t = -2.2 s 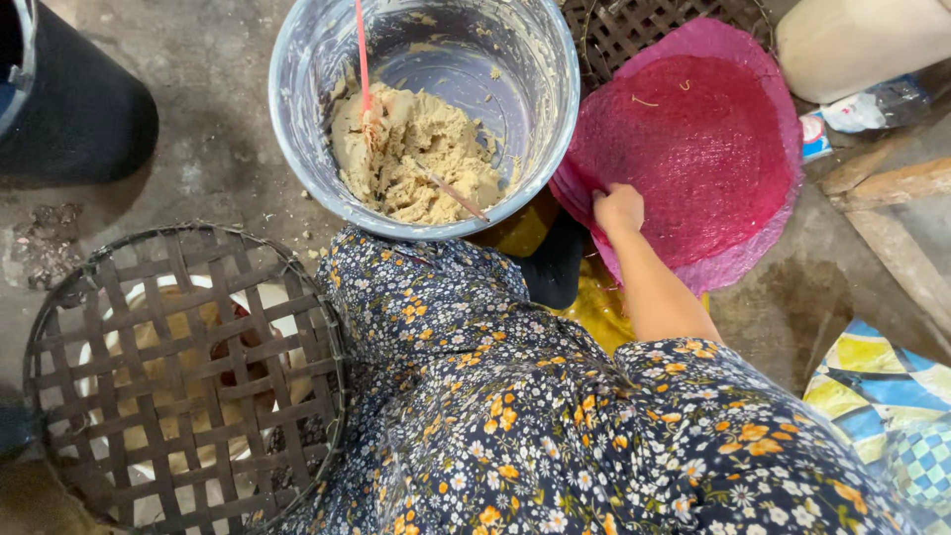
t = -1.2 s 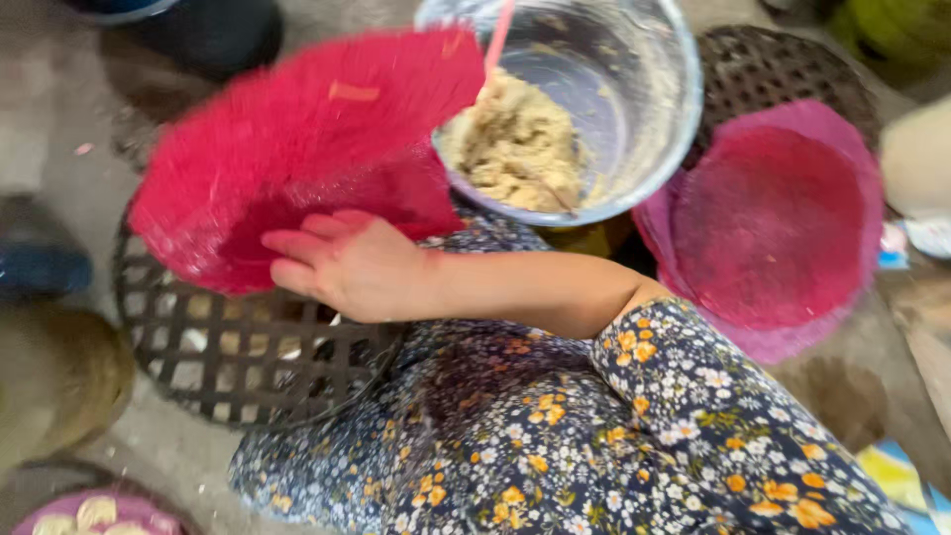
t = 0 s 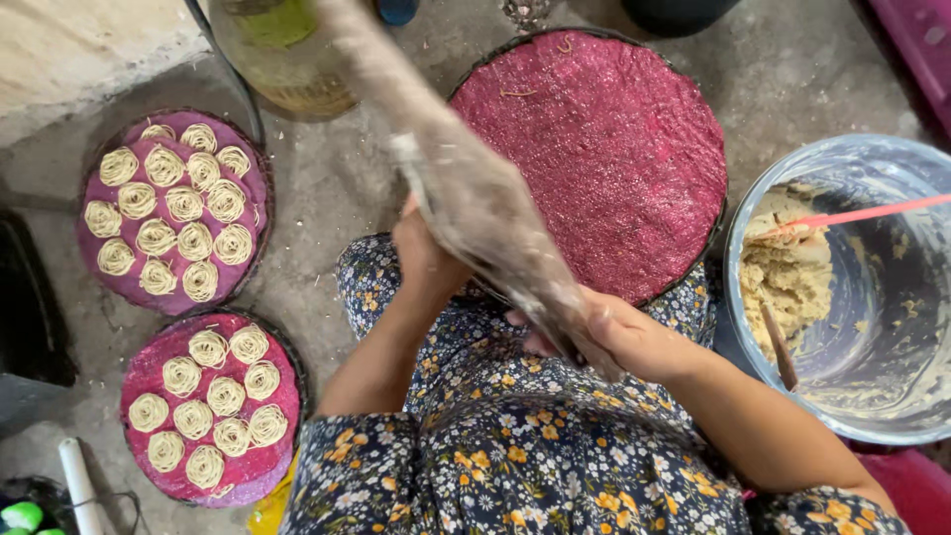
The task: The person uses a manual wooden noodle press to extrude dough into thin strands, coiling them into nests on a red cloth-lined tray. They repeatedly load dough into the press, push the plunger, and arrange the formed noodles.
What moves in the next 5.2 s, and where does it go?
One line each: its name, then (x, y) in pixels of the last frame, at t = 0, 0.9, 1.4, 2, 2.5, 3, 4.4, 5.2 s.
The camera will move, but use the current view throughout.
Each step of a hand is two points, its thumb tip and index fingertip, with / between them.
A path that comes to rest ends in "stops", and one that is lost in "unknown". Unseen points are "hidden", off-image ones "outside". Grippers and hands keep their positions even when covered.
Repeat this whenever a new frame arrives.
wooden noodle press: (475, 201) (622, 218) (639, 248) (645, 268) (664, 257) (708, 222) (558, 175) (550, 227)
left hand: (490, 219)/(459, 178) (472, 50)/(541, 31) (447, 54)/(517, 33) (451, 76)/(538, 44) (634, 245)/(639, 243) (590, 261)/(588, 226) (342, 29)/(392, 30) (304, 75)/(380, 63)
right hand: (606, 310)/(544, 294) (724, 295)/(701, 336) (758, 338)/(728, 334) (756, 365)/(735, 335) (767, 365)/(743, 344) (791, 342)/(763, 327) (660, 235)/(645, 235) (651, 284)/(642, 261)

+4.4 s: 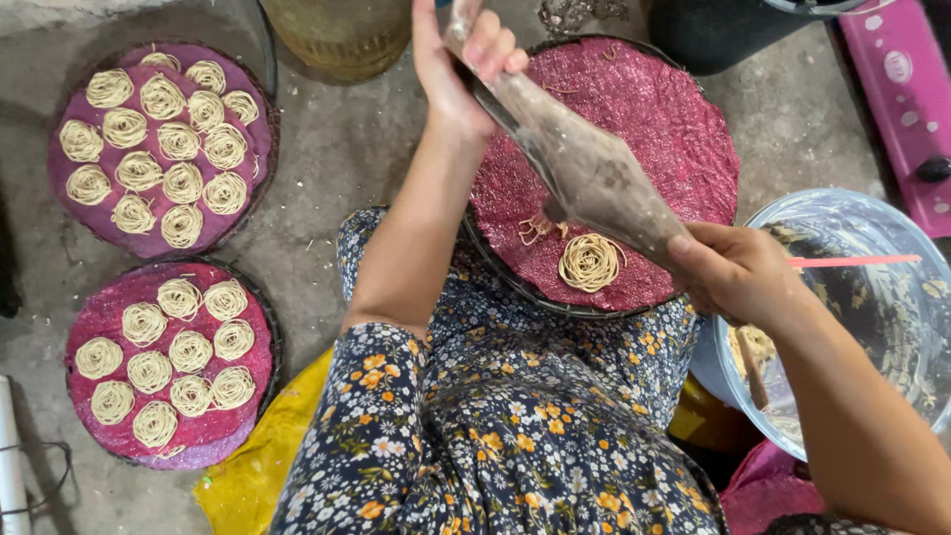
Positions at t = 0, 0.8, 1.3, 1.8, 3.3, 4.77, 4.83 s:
wooden noodle press: (594, 175) (584, 221) (595, 224) (622, 203) (295, 215) (774, 299) (779, 319)
left hand: outside/(466, 5) (379, 29)/(462, 32) (561, 120)/(604, 175) (557, 197)/(553, 202) (344, 221)/(365, 185) (716, 297)/(726, 287) (715, 310)/(724, 300)
right hand: (678, 246)/(659, 246) (662, 290)/(653, 270) (674, 306)/(664, 290) (687, 292)/(684, 276) (618, 266)/(625, 251) (785, 305)/(829, 280) (800, 334)/(849, 309)

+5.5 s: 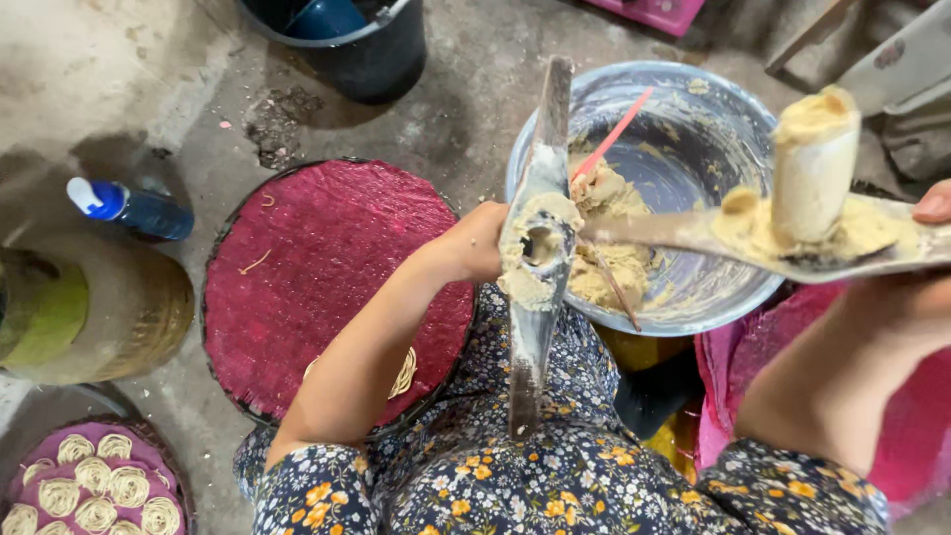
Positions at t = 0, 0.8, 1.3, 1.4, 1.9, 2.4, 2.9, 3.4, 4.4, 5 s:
wooden noodle press: (542, 250) (401, 234) (404, 254) (401, 261) (399, 259) (530, 229) (537, 228) (541, 216) (552, 216) (507, 202)
wooden spatula: (617, 290) (666, 256) (683, 239) (677, 248) (637, 271) (697, 196) (777, 187) (732, 148) (735, 139) (695, 127)
left hand: (541, 264)/(554, 233) (458, 228)/(448, 178) (439, 248)/(438, 198) (435, 254)/(436, 203) (426, 250)/(430, 202) (544, 224)/(546, 165) (543, 201)/(543, 164) (537, 185)/(532, 162) (540, 191)/(540, 162) (520, 163)/(533, 142)
right hand: outside/(942, 240) (684, 268)/(673, 256) (676, 244)/(662, 231) (666, 254)/(651, 239) (633, 273)/(632, 270) (750, 215)/(709, 193) (634, 185)/(622, 172) (766, 165)/(776, 122) (722, 146)/(720, 130) (700, 136)/(712, 111)

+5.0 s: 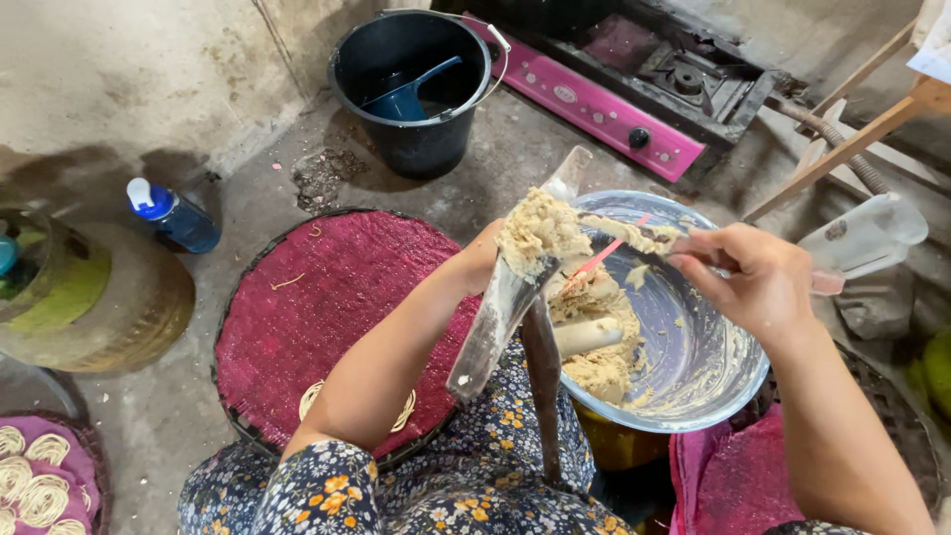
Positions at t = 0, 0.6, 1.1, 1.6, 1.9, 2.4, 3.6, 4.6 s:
wooden noodle press: (520, 282) (565, 304) (554, 276) (569, 262) (547, 261) (541, 258) (439, 226) (133, 392)
wooden spatula: (684, 250) (738, 249) (694, 181) (627, 229) (620, 230) (634, 223) (605, 282) hidden
left hand: (538, 252)/(551, 239) (568, 281)/(564, 255) (560, 245)/(554, 225) (564, 227)/(558, 203) (545, 220)/(538, 203) (546, 232)/(541, 220) (427, 225)/(442, 192) (176, 399)/(95, 285)
right hand: (687, 259)/(697, 242) (649, 276)/(674, 257) (695, 215)/(711, 207) (635, 248)/(644, 242) (633, 251)/(640, 241) (640, 258)/(646, 250) (612, 310)/(612, 294) (344, 297)/(283, 314)

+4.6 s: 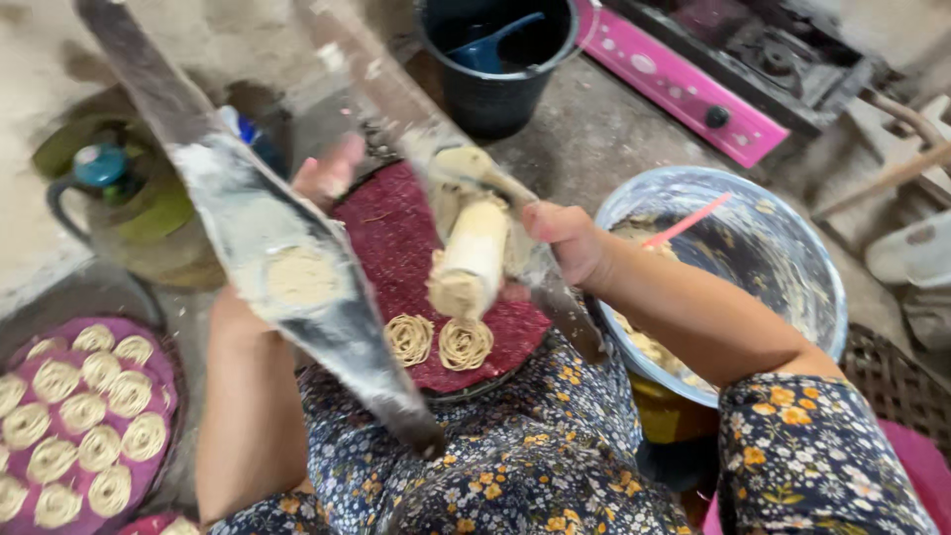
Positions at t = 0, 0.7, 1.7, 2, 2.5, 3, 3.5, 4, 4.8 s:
wooden noodle press: (334, 267) (281, 197) (320, 241) (360, 235) (338, 250) (345, 261) (390, 230) (398, 202) (353, 163)
left hand: (359, 283)/(317, 165) (310, 233)/(276, 180) (116, 237)/(159, 218) (137, 209)/(183, 204) (85, 228)/(142, 227) (63, 253)/(122, 253) (340, 210)/(365, 200) (353, 241)/(368, 251) (135, 131)/(204, 135)
right hand: (533, 203)/(446, 222) (329, 260)/(247, 137) (430, 231)/(403, 255) (444, 235)/(446, 254) (457, 261)/(451, 256) (457, 285)/(452, 261) (473, 274)/(455, 234) (467, 247)/(462, 221) (423, 172)/(425, 192)

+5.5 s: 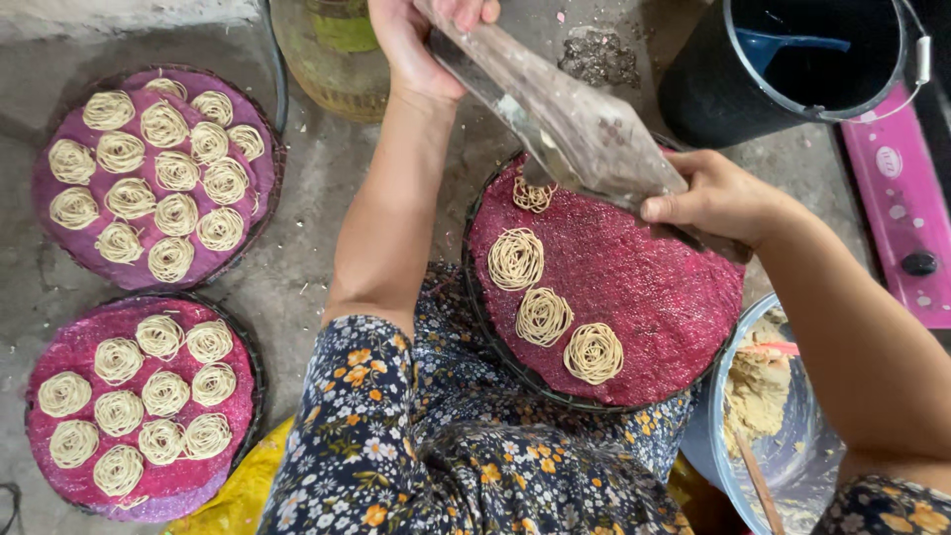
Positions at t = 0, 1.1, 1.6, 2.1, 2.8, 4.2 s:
wooden noodle press: (587, 137) (605, 178) (628, 160) (641, 205) (644, 219) (656, 241)
left hand: outside/(426, 4) (573, 149)/(581, 124) (574, 151)/(561, 151) (478, 21)/(558, 14) (484, 56)/(558, 41) (617, 203)/(634, 212)
right hand: (650, 216)/(639, 185) (667, 256)/(656, 212) (674, 238)/(676, 187) (720, 265)/(674, 272) (709, 276)/(694, 279) (717, 321)/(714, 309)

